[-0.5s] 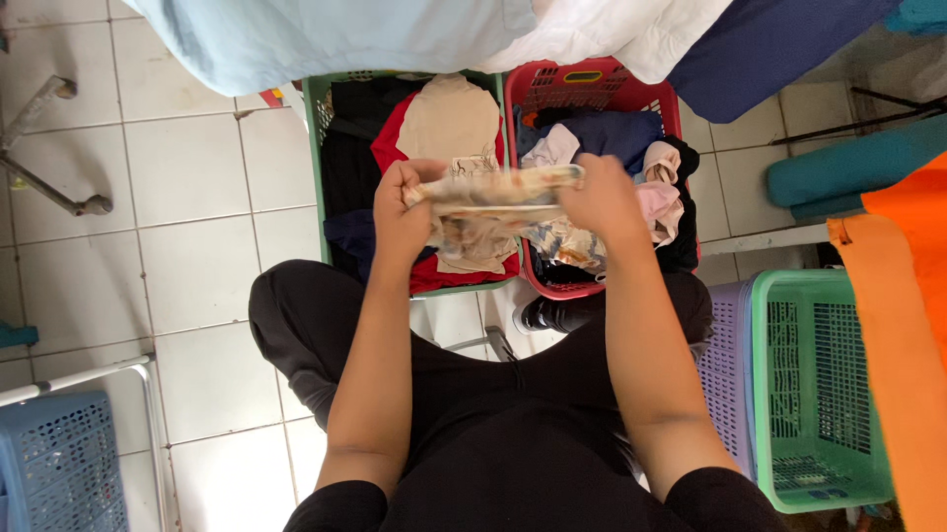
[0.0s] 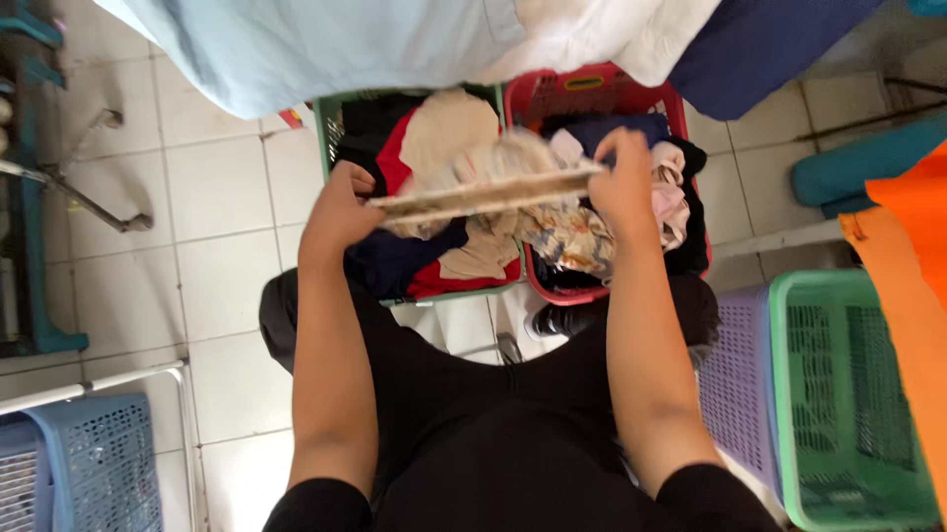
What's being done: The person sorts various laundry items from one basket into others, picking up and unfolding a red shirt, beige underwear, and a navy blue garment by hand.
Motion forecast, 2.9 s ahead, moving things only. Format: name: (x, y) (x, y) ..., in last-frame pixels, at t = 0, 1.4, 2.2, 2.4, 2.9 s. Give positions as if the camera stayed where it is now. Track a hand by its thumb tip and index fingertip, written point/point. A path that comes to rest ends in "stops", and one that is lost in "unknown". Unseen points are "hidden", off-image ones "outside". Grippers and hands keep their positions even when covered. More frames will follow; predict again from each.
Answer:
cream floral-patterned underwear: (485, 186) (509, 200) (503, 160) (482, 212) (496, 182)
left hand: (378, 209)/(372, 181) (448, 249)/(460, 239) (409, 205)/(417, 205) (395, 217)/(405, 217) (437, 211)/(416, 211)
right hand: (597, 177)/(597, 161) (569, 153)/(568, 145) (554, 188)/(564, 176) (549, 197)/(547, 189) (560, 137)/(571, 109)

